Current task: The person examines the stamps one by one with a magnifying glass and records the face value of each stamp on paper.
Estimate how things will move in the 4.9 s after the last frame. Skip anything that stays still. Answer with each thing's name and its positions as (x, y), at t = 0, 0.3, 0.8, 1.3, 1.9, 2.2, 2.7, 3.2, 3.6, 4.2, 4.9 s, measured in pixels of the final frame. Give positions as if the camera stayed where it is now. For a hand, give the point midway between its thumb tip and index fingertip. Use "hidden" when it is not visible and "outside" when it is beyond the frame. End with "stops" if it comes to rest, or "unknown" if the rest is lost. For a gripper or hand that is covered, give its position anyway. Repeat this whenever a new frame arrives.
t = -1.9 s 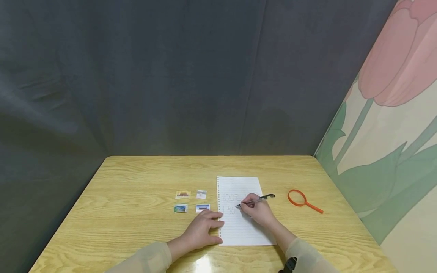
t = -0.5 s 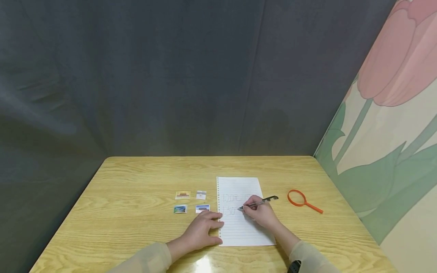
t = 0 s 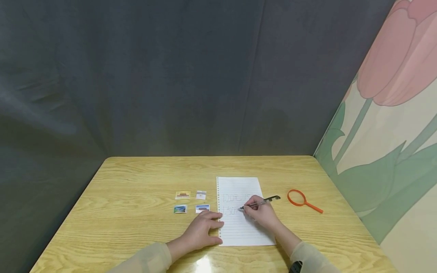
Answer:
black pen: (259, 202) (258, 203) (260, 206) (265, 204) (264, 210) (250, 217) (262, 217) (282, 211) (289, 211) (289, 212) (287, 214)
right hand: (250, 209) (250, 209) (252, 213) (254, 209) (255, 204) (255, 203) (258, 201) (277, 198) (284, 202) (284, 206) (283, 202)

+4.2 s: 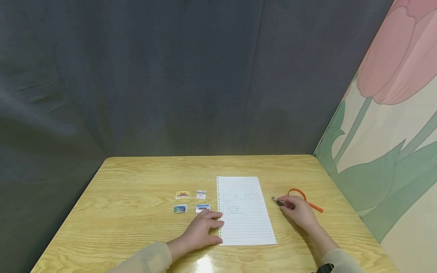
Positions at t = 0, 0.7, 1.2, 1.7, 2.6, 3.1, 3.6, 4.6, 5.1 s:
right hand: (284, 205) (283, 201) (283, 200) (284, 199) (304, 194) (311, 195) (313, 196) (315, 202) (315, 204)

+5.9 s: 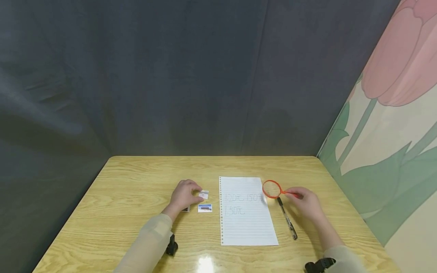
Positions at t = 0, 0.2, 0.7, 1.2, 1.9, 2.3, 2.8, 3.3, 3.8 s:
orange magnifying glass: (282, 192) (269, 191) (240, 193) (220, 193) (214, 194) (213, 194) (213, 194) (217, 194) hidden
right hand: (290, 194) (278, 193) (249, 195) (229, 194) (222, 195) (222, 195) (222, 196) (227, 195) unknown

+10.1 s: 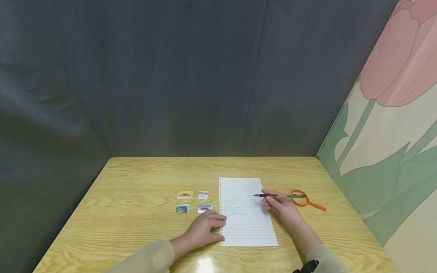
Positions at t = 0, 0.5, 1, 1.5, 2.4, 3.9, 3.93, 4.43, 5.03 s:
black pen: (279, 196) (275, 200) (272, 203) (271, 203) (270, 203) (272, 206) (272, 206) (273, 204) (271, 203)
right hand: (268, 195) (263, 203) (263, 207) (262, 206) (261, 207) (262, 211) (263, 211) (264, 207) (262, 207)

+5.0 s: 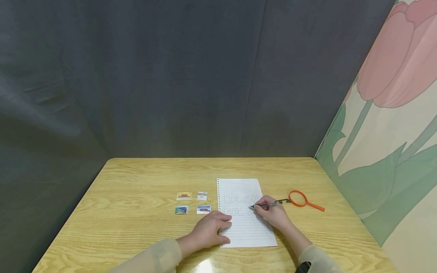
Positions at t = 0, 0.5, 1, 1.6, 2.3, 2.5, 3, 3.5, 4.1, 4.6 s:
black pen: (270, 203) (279, 204) (277, 205) (275, 206) (279, 205) (278, 204) (276, 203) (275, 204) (282, 203) (280, 203)
right hand: (261, 208) (269, 207) (268, 208) (266, 210) (270, 210) (269, 208) (267, 208) (267, 207) (271, 206) (271, 206)

